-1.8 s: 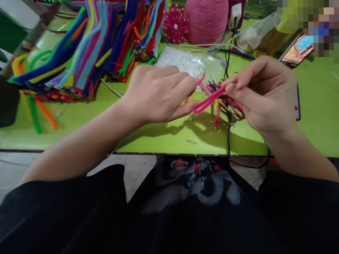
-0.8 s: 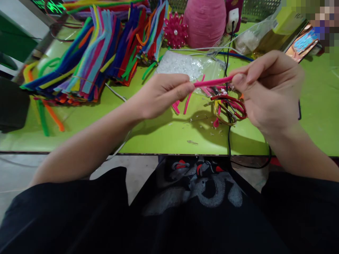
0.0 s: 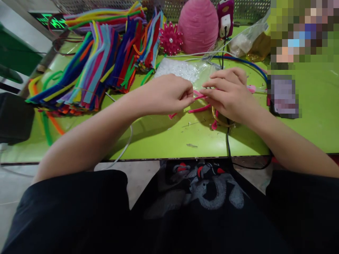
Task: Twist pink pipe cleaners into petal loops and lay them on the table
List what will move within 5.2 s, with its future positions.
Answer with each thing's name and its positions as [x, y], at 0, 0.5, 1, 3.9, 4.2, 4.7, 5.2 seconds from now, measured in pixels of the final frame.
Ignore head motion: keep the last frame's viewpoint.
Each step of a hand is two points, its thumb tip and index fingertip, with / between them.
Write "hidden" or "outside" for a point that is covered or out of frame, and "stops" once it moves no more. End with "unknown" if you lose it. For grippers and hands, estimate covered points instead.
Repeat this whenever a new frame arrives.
pink pipe cleaner: [198, 97] [206, 75] [210, 78] [206, 95] [220, 80] [225, 87] [221, 90]
left hand: [192, 101]/[184, 107] [206, 82]/[196, 85] [217, 73]/[205, 77] [201, 102]/[188, 105] [197, 112]/[197, 112] [209, 110]/[202, 108] [205, 116]/[206, 115]
right hand: [203, 97]/[198, 100] [214, 88]/[206, 91] [202, 95]/[203, 103] unknown

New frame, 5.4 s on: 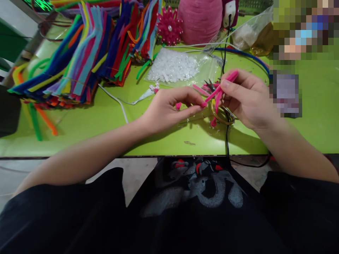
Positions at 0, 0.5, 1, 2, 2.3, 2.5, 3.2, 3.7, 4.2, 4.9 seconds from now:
pink pipe cleaner: [197, 110] [200, 111] [201, 107] [202, 99] [203, 98] [204, 98] [206, 102] [193, 104] [201, 107] [197, 99]
pink pipe cleaner: [222, 86] [214, 102] [226, 89] [207, 100] [210, 99] [209, 98] [211, 103] [220, 107] [204, 107] [211, 97]
left hand: [202, 109]/[203, 110] [204, 110]/[201, 112] [198, 105]/[200, 105] [198, 107]/[202, 102] [196, 103]/[196, 96] [196, 102]/[198, 96] [199, 107]/[199, 108] [199, 106]/[200, 110] [205, 107]/[191, 113] [194, 99]/[198, 96]
right hand: [215, 85]/[218, 89] [202, 107]/[209, 113] [208, 93]/[212, 90] [196, 107]/[201, 105] [205, 105]/[212, 107] [198, 108]/[207, 107] [193, 106]/[209, 106] [205, 109]/[211, 113] [207, 104]/[223, 118] [200, 103]/[204, 103]

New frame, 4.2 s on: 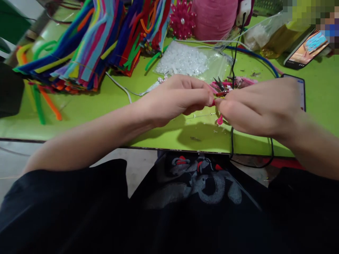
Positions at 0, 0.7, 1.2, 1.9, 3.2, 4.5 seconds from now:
pink pipe cleaner: [213, 102] [209, 94] [210, 90] [202, 98] [208, 96] [212, 116]
pink pipe cleaner: [216, 102] [223, 93] [212, 90] [220, 80] [216, 97] [223, 119]
left hand: [217, 102]/[202, 107] [206, 93]/[209, 91] [209, 91]/[203, 98] [223, 94]/[209, 94] [218, 98]/[209, 96] [227, 118]/[208, 117]
right hand: [221, 98]/[234, 114] [212, 98]/[217, 98] [215, 92]/[219, 104] [222, 85]/[219, 83] [210, 103]/[215, 102] [206, 121]/[219, 115]

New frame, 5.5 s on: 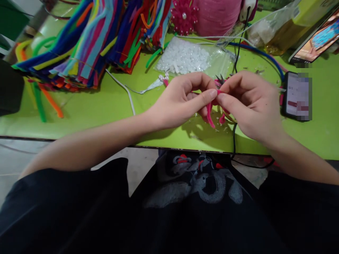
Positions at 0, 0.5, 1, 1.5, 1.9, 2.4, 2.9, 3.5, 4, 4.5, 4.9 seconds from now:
pink pipe cleaner: [211, 109] [209, 117] [216, 98] [217, 99] [215, 92] [213, 94] [220, 89] [215, 101] [217, 88] [217, 91] [218, 87]
pink pipe cleaner: [218, 95] [222, 105] [233, 97] [234, 100] [218, 92] [215, 94] [222, 89] [217, 101] [220, 87] [219, 92] [220, 87]
left hand: [242, 91]/[212, 99] [225, 123]/[207, 114] [221, 99]/[213, 98] [232, 105]/[208, 108] [238, 89]/[203, 102] [234, 93]/[205, 105] [230, 80]/[203, 99] [213, 108]/[210, 106] [214, 95]/[213, 105] [221, 97]/[209, 111] [219, 92]/[209, 109]
right hand: [213, 95]/[222, 100] [200, 115]/[218, 110] [202, 96]/[225, 97] [201, 106]/[226, 101] [203, 96]/[223, 104] [206, 101]/[217, 105] [217, 89]/[232, 112] [217, 105]/[225, 116] [222, 89]/[228, 89] [211, 91]/[223, 97] [208, 97]/[219, 98]

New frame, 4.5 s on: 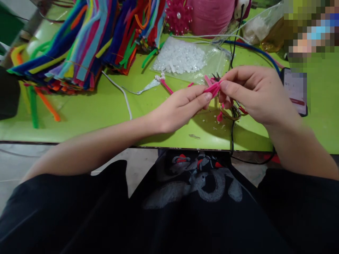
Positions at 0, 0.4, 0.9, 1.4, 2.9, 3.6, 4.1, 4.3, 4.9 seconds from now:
pink pipe cleaner: [212, 89] [213, 85] [212, 88] [211, 98] [216, 95] [206, 96] [219, 87] [217, 89] [216, 84]
pink pipe cleaner: [215, 89] [215, 85] [214, 88] [213, 99] [218, 95] [214, 92] [222, 86] [220, 88] [218, 83]
left hand: [217, 95]/[205, 109] [215, 89]/[205, 107] [212, 92]/[203, 108] [224, 109]/[198, 117] [227, 106]/[197, 117] [214, 87]/[199, 109] [237, 93]/[203, 104] [232, 99]/[202, 104] [219, 82]/[211, 103]
right hand: [206, 88]/[218, 94] [203, 94]/[215, 96] [213, 91]/[218, 99] [219, 105]/[210, 105] [209, 101]/[205, 95] [208, 90]/[213, 96] [206, 88]/[219, 89] [205, 88]/[214, 95] [196, 86]/[217, 99]

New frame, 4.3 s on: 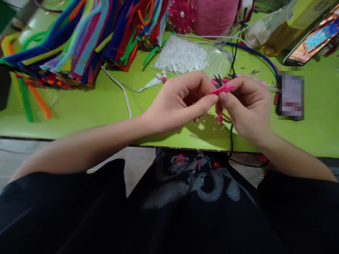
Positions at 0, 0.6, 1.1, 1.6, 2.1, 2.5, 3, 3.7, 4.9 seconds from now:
pink pipe cleaner: [221, 90] [220, 85] [220, 89] [217, 93] [217, 107] [216, 106] [216, 105] [214, 109] [212, 100]
pink pipe cleaner: [224, 90] [222, 84] [224, 87] [221, 92] [220, 108] [217, 106] [217, 106] [215, 109] [219, 99]
left hand: [237, 101]/[206, 105] [223, 84]/[213, 104] [223, 92]/[208, 101] [213, 93]/[199, 102] [226, 108]/[203, 113] [209, 108]/[199, 111] [224, 106]/[205, 113] [210, 110]/[195, 116] [229, 107]/[202, 108]
right hand: [209, 89]/[217, 96] [202, 86]/[221, 101] [208, 89]/[222, 97] [207, 94]/[215, 103] [217, 110]/[210, 110] [211, 111]/[212, 116] [219, 107]/[210, 107] [208, 114]/[213, 117] [213, 103]/[214, 108]

